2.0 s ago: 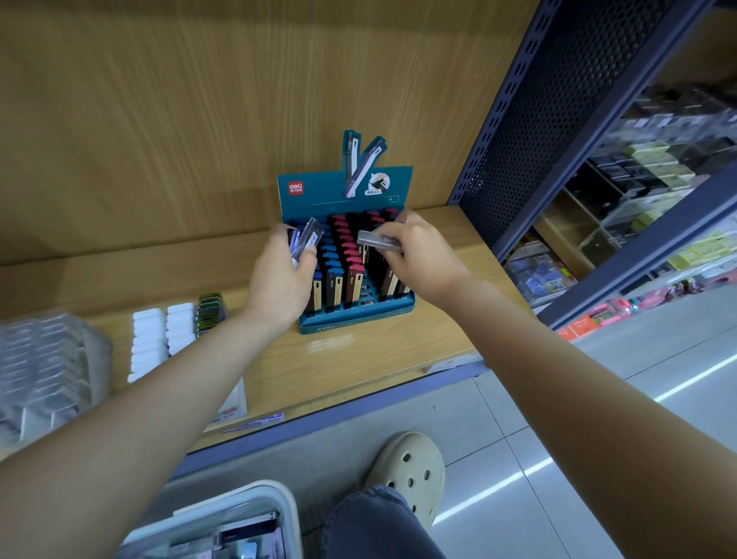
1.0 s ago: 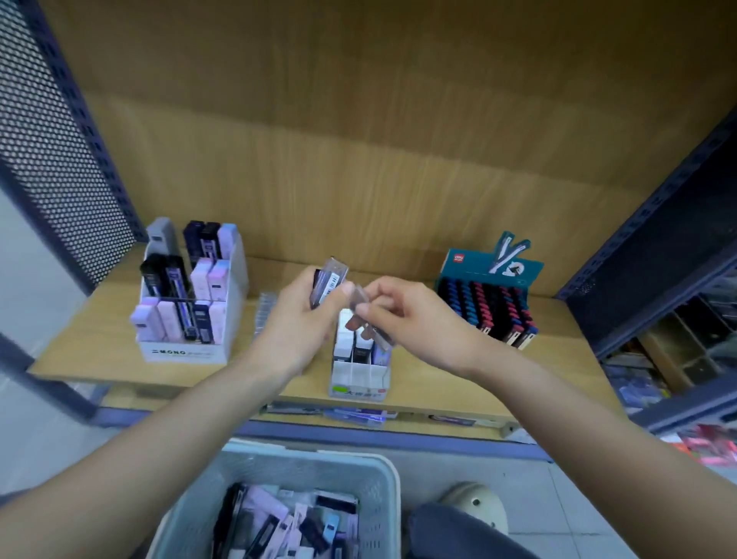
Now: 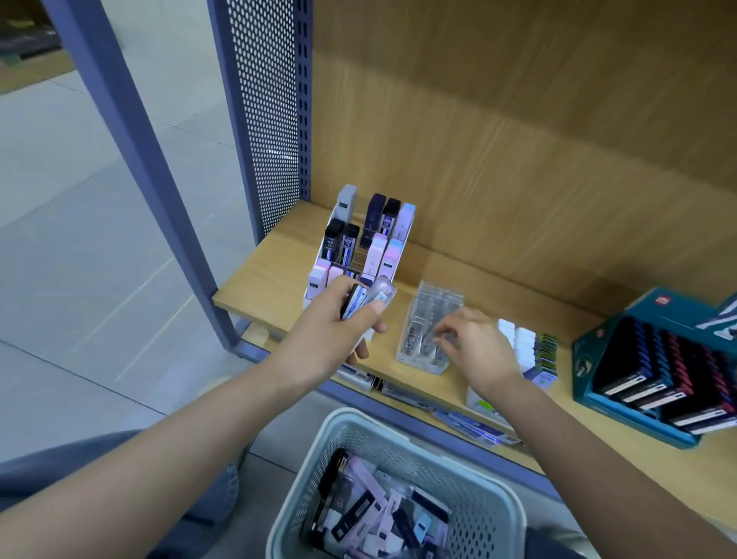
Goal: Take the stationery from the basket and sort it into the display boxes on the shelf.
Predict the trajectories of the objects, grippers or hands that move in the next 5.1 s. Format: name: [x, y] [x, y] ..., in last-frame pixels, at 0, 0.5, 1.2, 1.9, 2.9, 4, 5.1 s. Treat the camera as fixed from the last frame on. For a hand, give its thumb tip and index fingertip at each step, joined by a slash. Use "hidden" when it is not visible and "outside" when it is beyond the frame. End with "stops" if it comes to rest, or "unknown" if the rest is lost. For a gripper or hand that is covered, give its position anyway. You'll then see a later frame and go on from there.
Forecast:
dark lead case with white cap: [375, 297] [381, 328] [478, 342] [519, 360] hidden hidden hidden
black lead case with blue and white stripes: [355, 301] [361, 326] [428, 328] [476, 353] [461, 375] [387, 310] [348, 292]
left hand: [381, 296]/[380, 300] [397, 331]/[388, 332] [439, 328]/[441, 333] [478, 351]/[492, 360] [455, 383]/[461, 377] [349, 324]/[353, 295] [321, 338]/[336, 298]
right hand: [437, 331]/[434, 328] [392, 311]/[380, 316] [472, 361]/[492, 330] [537, 358]/[535, 348] [502, 332]/[490, 340] [388, 302]/[396, 291] [356, 293]/[352, 271]

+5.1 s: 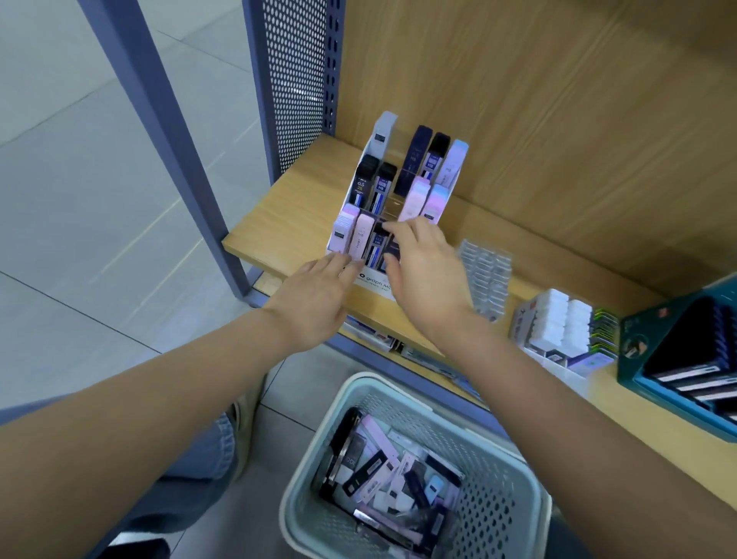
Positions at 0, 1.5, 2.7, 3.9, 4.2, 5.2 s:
clear plastic lead case: hidden hidden [448, 418] [489, 318] [486, 318] hidden
navy lead case: hidden hidden [440, 466] [423, 343] [427, 342] [415, 251]
light blue lead case: [434, 489] hidden hidden [397, 357] [401, 354] [347, 320]
black lead case with barcode label: [365, 473] [377, 470] [410, 462] [385, 357] [389, 356] [311, 332]
left hand: [345, 297]/[363, 252] [381, 474]/[375, 466] [439, 470]/[434, 479] [419, 361]/[409, 364] [424, 360]/[410, 362] [337, 316]/[346, 322]
right hand: [389, 248]/[386, 221] [404, 485]/[419, 474] [459, 422]/[441, 421] [495, 311]/[492, 304] [489, 302]/[492, 296] [423, 237]/[423, 236]

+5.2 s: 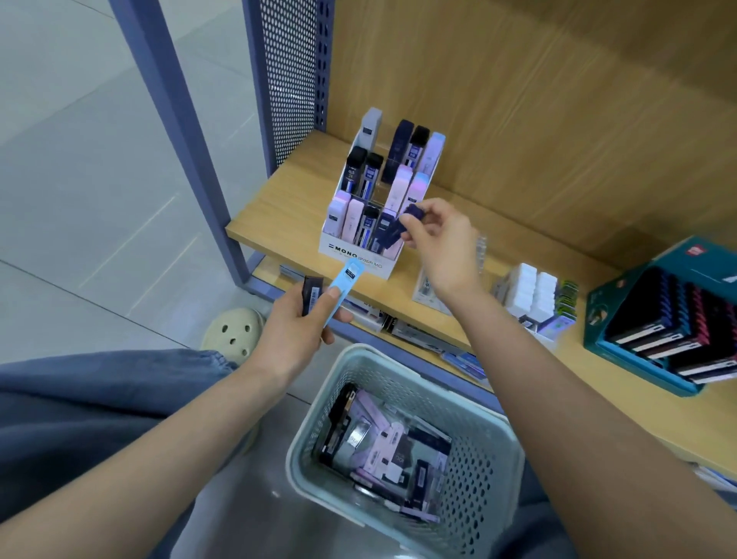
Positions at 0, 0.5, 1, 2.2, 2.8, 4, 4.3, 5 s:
navy lead case: [400, 227] [381, 232] stops
light blue lead case: [342, 287] [335, 283] [331, 281] [352, 263] [397, 239] stops
black lead case with barcode label: [312, 295] [305, 296] [302, 293] [303, 268] [312, 270] [323, 296] [339, 303] [375, 315]
left hand: [333, 282]/[341, 288] [324, 280]/[332, 289] [320, 277]/[328, 285] [326, 265]/[323, 259] [318, 271]/[320, 269] [319, 303]/[342, 284] [326, 312]/[351, 291] [370, 287]/[369, 280]
right hand: [406, 215]/[406, 214] [383, 219]/[379, 220] [381, 225]/[390, 208] [376, 253]/[374, 245] [413, 231]/[403, 213] [353, 236]/[347, 253] [353, 273]/[348, 298] [384, 340]/[387, 334]

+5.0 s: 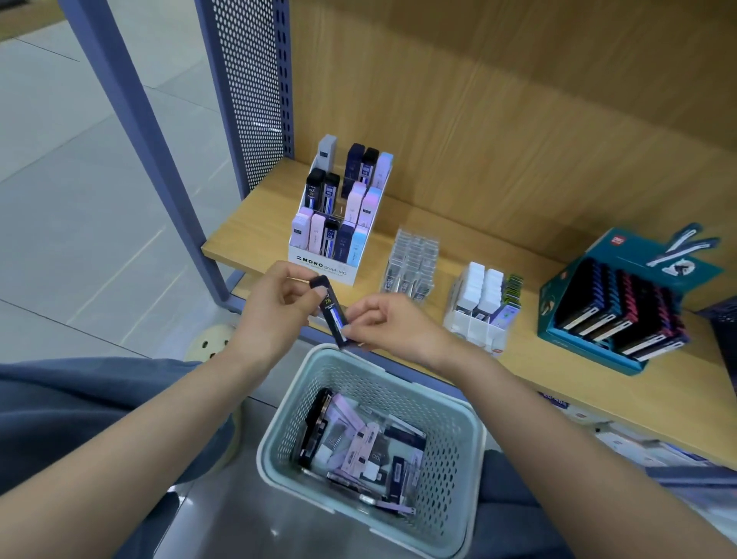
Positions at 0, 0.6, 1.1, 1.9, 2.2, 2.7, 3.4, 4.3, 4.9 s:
black lead case with barcode label: [330, 310] [358, 248] [331, 235] stops
pale pink lead case: [355, 453] [355, 453] [355, 453] [355, 453] [355, 453] [355, 453] [357, 444] [343, 403] [319, 412]
dark lead case with white cap: hidden hidden hidden hidden hidden hidden hidden [357, 479] [370, 462]
left hand: [322, 284]/[319, 276] [303, 263]/[314, 241] [285, 267]/[306, 242] [281, 263]/[304, 240] [285, 272]/[304, 245] [333, 403]/[335, 396] [353, 450]/[345, 451] [344, 409]/[343, 415] [332, 408]/[335, 428]
right hand: [339, 331]/[340, 325] [360, 234]/[362, 228] [331, 220]/[331, 213] [328, 222]/[332, 215] [337, 235]/[339, 223] [388, 405]/[385, 395] [370, 453]/[381, 444] [341, 493]/[358, 489] [359, 453]/[364, 448]

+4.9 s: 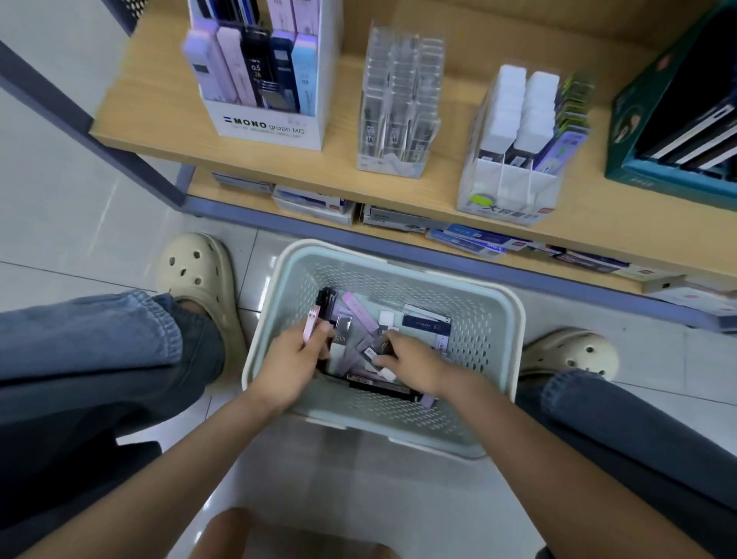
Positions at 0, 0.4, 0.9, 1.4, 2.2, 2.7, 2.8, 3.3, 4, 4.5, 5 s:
pale pink lead case: [311, 324] [318, 292] [270, 211] outside [356, 30] [342, 26] [338, 29] [360, 57] [366, 80] [378, 96] [416, 99]
dark lead case with white cap: [387, 360] [377, 323] [471, 291] [561, 181] [530, 152] stops
dark lead case with white cap: [339, 345] [352, 332] [351, 277] [364, 115] [446, 109] [441, 95] [434, 96] [504, 41] [527, 110] [493, 156] hidden
left hand: [326, 317]/[333, 338] [340, 287]/[343, 317] [317, 201]/[331, 260] outside/[339, 49] [407, 31]/[423, 65] [391, 31]/[409, 60] [389, 35]/[406, 57] [397, 53]/[395, 83] [360, 46]/[392, 62] [376, 66]/[384, 71] [414, 102]/[440, 90]
right hand: [372, 355]/[378, 346] [347, 313]/[344, 312] [451, 272]/[444, 278] [600, 190]/[570, 166] [556, 137]/[540, 124] [546, 117]/[545, 113] [523, 102]/[526, 67] [561, 23]/[546, 18] [550, 81]/[548, 68] [495, 133]/[497, 126] [497, 17]/[457, 74]

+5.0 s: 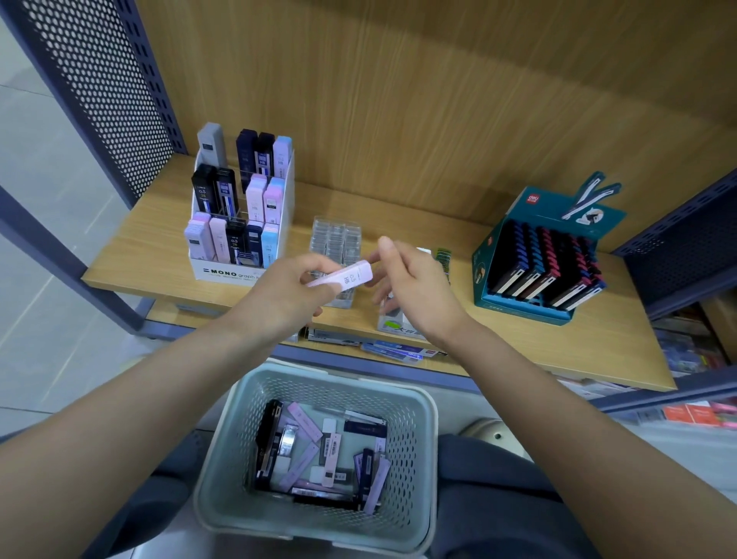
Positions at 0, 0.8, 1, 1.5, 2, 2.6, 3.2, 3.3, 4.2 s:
pale pink lead case: [341, 279] [351, 282] [366, 284] [320, 255] [226, 236] [226, 242] stops
left hand: [340, 281]/[353, 278] [331, 271]/[330, 266] [333, 294]/[334, 292] [203, 294]/[213, 262] [189, 289]/[212, 247] [191, 289]/[211, 245] [228, 360]/[235, 348] [256, 397]/[263, 387] [311, 476]/[299, 465]
right hand: [380, 242]/[364, 262] [374, 296]/[376, 284] [392, 268]/[389, 263] [331, 240]/[331, 234] [217, 213]/[219, 217] [214, 223]/[219, 213] [275, 345]/[267, 331] [299, 406]/[295, 395] [326, 446]/[340, 442]

